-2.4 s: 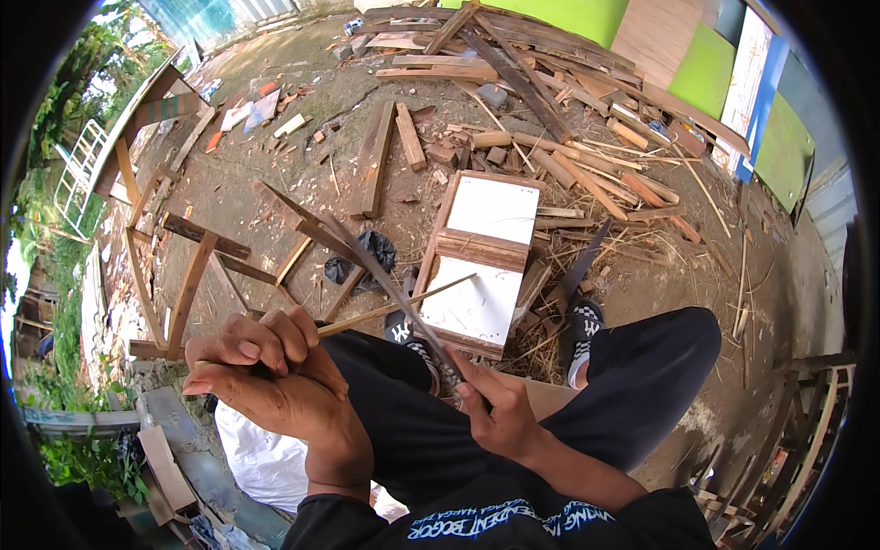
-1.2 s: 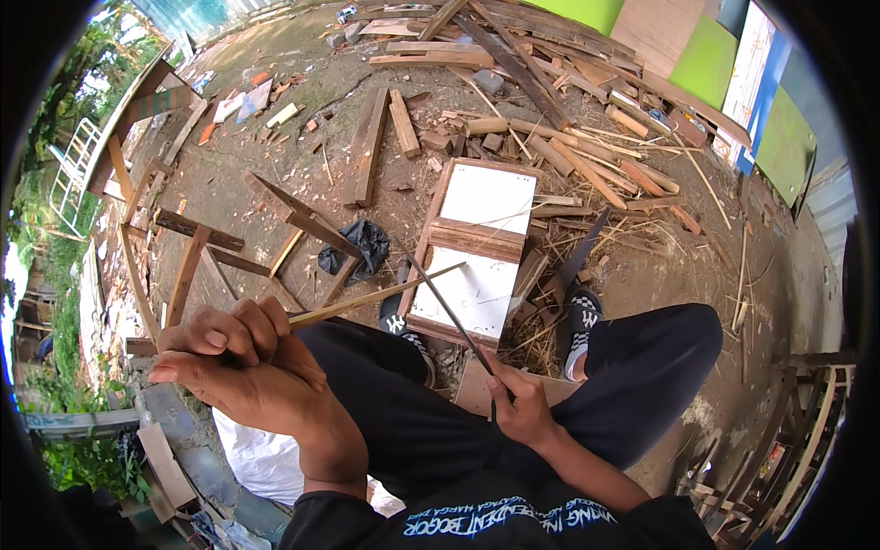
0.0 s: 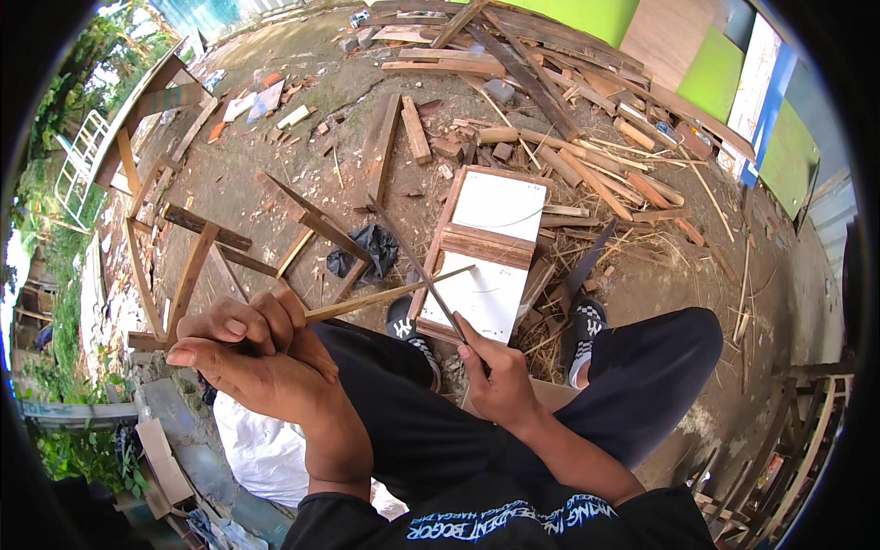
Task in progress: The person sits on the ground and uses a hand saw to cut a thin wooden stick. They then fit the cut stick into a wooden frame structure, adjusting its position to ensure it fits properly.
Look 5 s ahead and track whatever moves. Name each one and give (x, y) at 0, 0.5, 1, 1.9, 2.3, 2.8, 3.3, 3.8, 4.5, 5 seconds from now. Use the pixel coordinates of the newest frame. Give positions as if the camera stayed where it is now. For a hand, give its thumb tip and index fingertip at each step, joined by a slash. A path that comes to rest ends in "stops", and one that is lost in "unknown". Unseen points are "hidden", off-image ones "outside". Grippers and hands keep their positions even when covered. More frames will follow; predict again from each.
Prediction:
thin wooden stick: (364, 301) (367, 304) (368, 298) (366, 292) (354, 276) (413, 241) (440, 245) (436, 236) (571, 161) (519, 172)
machete with wooden handle: (437, 296) (437, 303) (465, 320) (488, 321) (525, 329) (576, 196) (477, 216) (471, 232) (578, 171) (556, 179)
left hand: (168, 364)/(231, 332) (166, 367)/(231, 334) (163, 356)/(228, 328) (152, 342)/(216, 319) (148, 304)/(197, 296) (232, 212)/(267, 232) (288, 164)/(332, 176) (312, 146)/(356, 144) (465, 212)/(464, 202) (400, 167)/(411, 160)
right hand: (463, 351)/(458, 315) (470, 360)/(465, 324) (485, 372)/(483, 338) (508, 368)/(507, 342) (535, 358)/(534, 339) (573, 234)/(577, 236) (498, 260)/(493, 258) (480, 278)/(481, 278) (557, 168)/(555, 171) (540, 168)/(535, 173)

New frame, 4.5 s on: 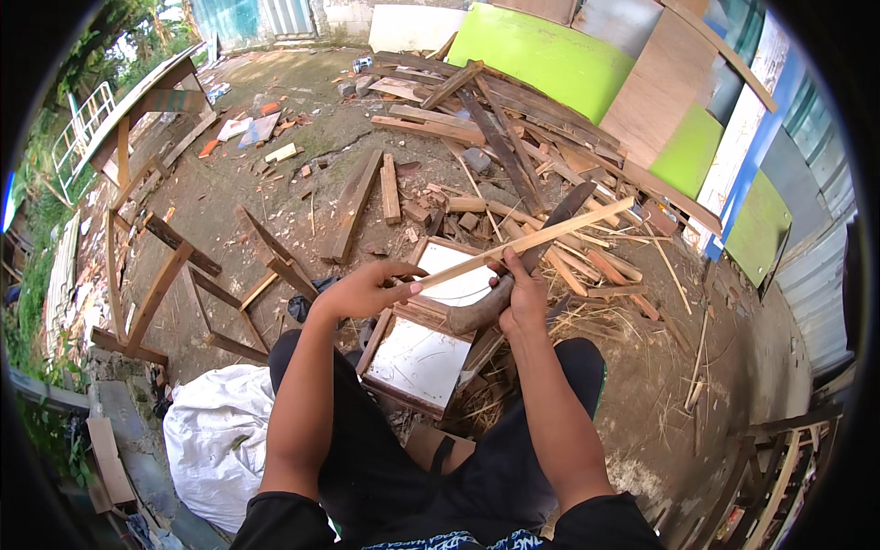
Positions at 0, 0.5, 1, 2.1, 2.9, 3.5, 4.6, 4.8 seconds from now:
thin wooden stick: (523, 245) (470, 253) (457, 278) (316, 405) (331, 420) (344, 417) (349, 415) (335, 415)
machete with wooden handle: (529, 254) (507, 260) (500, 279) (338, 380) (422, 402) (375, 379) (324, 415) (366, 378)
left hand: (417, 285)/(419, 274) (362, 239)/(374, 231) (340, 322)/(394, 285) (146, 426)/(215, 418) (166, 492)/(239, 474) (171, 505)/(245, 486) (168, 495)/(242, 483) (159, 484)/(233, 471)
right hand: (509, 250)/(508, 253) (492, 249)/(488, 253) (503, 262)/(491, 262) (388, 464)/(379, 420) (435, 451)/(432, 418) (417, 462)/(411, 426) (388, 480)/(373, 441) (409, 454)/(401, 416)

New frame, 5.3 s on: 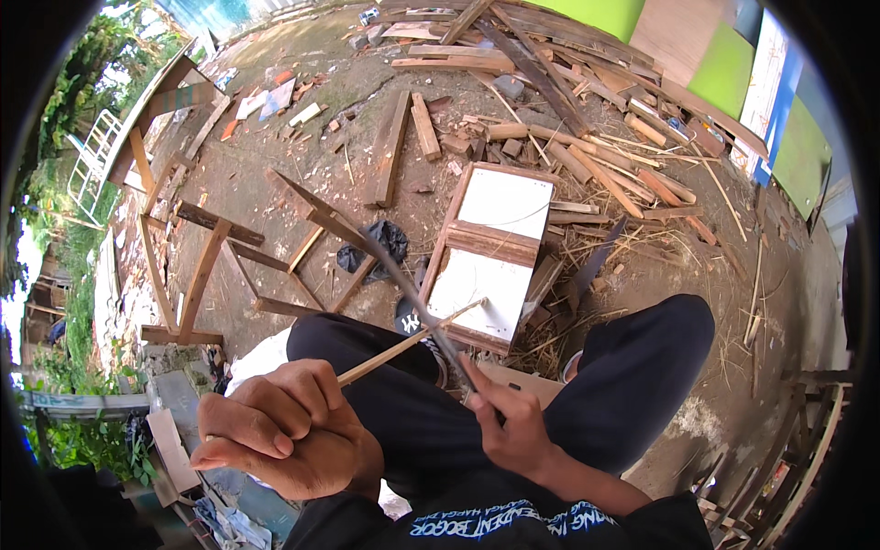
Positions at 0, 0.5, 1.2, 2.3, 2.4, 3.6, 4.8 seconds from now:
thin wooden stick: (382, 359) (395, 356) (385, 353) (389, 357) (386, 358) (383, 312) (393, 325)
machete with wooden handle: (426, 319) (392, 347) (465, 333) (499, 335) (496, 333) (427, 317) (477, 322)
left hand: (187, 465)/(270, 446) (194, 463)/(276, 435) (183, 451)/(265, 438) (181, 445)/(262, 436) (180, 446)/(261, 437) (224, 388)/(236, 345) (218, 390)/(249, 363)
right hand: (473, 400)/(462, 356) (468, 412)/(457, 370) (501, 387)/(498, 354) (533, 377)/(529, 352) (533, 376)/(529, 351) (480, 395)/(471, 354) (506, 390)/(500, 352)

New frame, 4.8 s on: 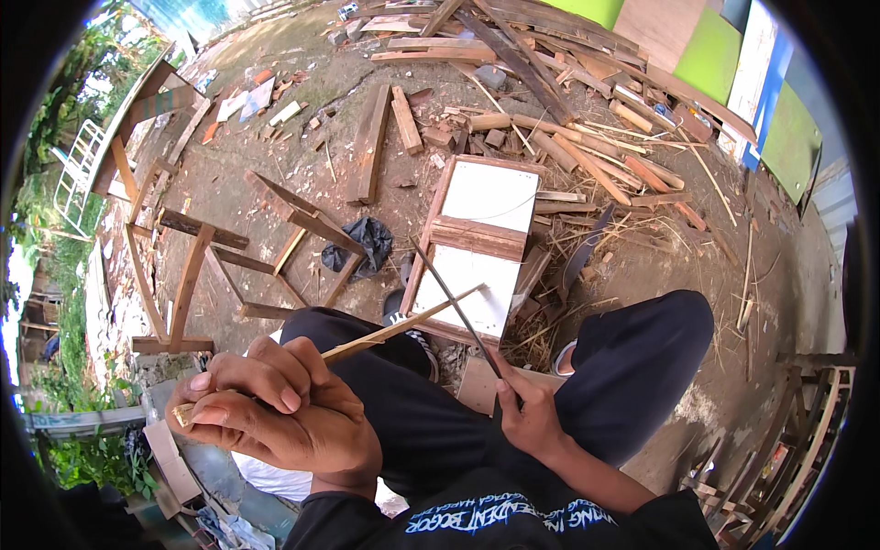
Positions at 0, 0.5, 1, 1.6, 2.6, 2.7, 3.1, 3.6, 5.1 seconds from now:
thin wooden stick: (371, 338) (380, 334) (370, 329) (322, 257) (342, 231) (342, 243) (339, 252) (226, 216) (217, 263)
machete with wooden handle: (465, 319) (483, 318) (502, 323) (568, 229) (502, 194) (483, 185) (351, 196) stops
left hand: (200, 416)/(227, 387) (195, 406)/(222, 384) (182, 388)/(213, 368) (177, 293)/(186, 269) (216, 309)/(220, 296) (221, 309)/(222, 296) (241, 312)/(234, 301) (161, 334)/(163, 305) (165, 349)/(172, 339)
right hand: (496, 389)/(488, 351) (509, 378)/(505, 343) (519, 367)/(517, 342) (560, 284)/(558, 263) (495, 221)/(496, 201) (495, 214)/(497, 195) (539, 137)/(513, 155) (449, 58)/(428, 32) (368, 133)/(331, 110)

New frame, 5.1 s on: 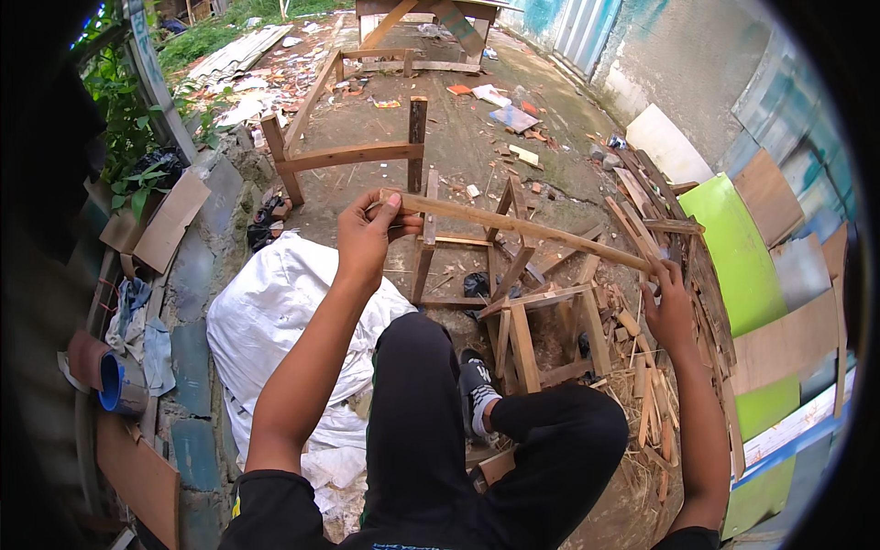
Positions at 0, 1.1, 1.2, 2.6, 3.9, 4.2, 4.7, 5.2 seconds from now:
thin wooden stick: (520, 227) (503, 239) (504, 240) (564, 244) (471, 252) stops
wooden box with white panels: (550, 341) (610, 368) (609, 371) (586, 275) stops
left hand: (396, 194)/(401, 195) (396, 222)/(400, 223) (399, 224)/(403, 224) (373, 212)/(374, 213) (419, 272)/(421, 247) (419, 274)/(420, 247) (417, 274)/(417, 249) (420, 273)/(429, 246)
right hand: (645, 289)/(649, 257) (625, 378)/(617, 371) (620, 388)/(614, 380) (572, 253)/(576, 250) (480, 258)/(476, 250) (489, 256)/(490, 244) (501, 257)/(501, 248) (514, 263)/(522, 259)

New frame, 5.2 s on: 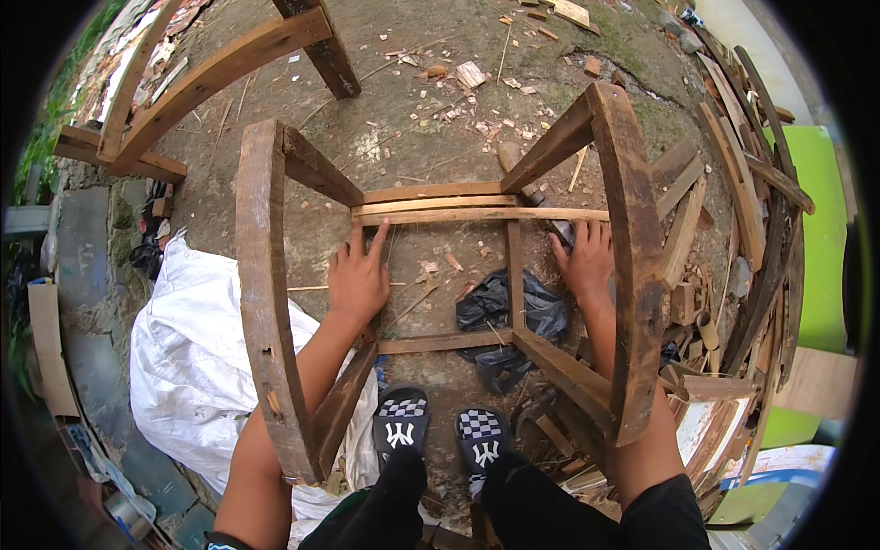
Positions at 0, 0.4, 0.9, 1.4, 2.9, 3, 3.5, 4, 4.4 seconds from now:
machete with wooden handle: (558, 225) (589, 205) (673, 211) (670, 206) (606, 282) (613, 283) (605, 339) (602, 325) (587, 255)
left hand: (379, 268)/(385, 217) (379, 264)/(385, 214) (373, 265)/(384, 215) (377, 263)/(378, 212) (384, 230)/(406, 207) (383, 229)/(408, 204) (380, 234)/(405, 208) (408, 228)/(433, 203) (406, 230)/(426, 208)
right hand: (561, 233)/(576, 227) (608, 223)/(608, 212) (685, 211)/(686, 216) (681, 186)/(694, 202) (654, 232)/(661, 224) (666, 232)/(677, 222) (644, 224)/(656, 207) (624, 233)/(639, 219) (591, 263)/(595, 234)

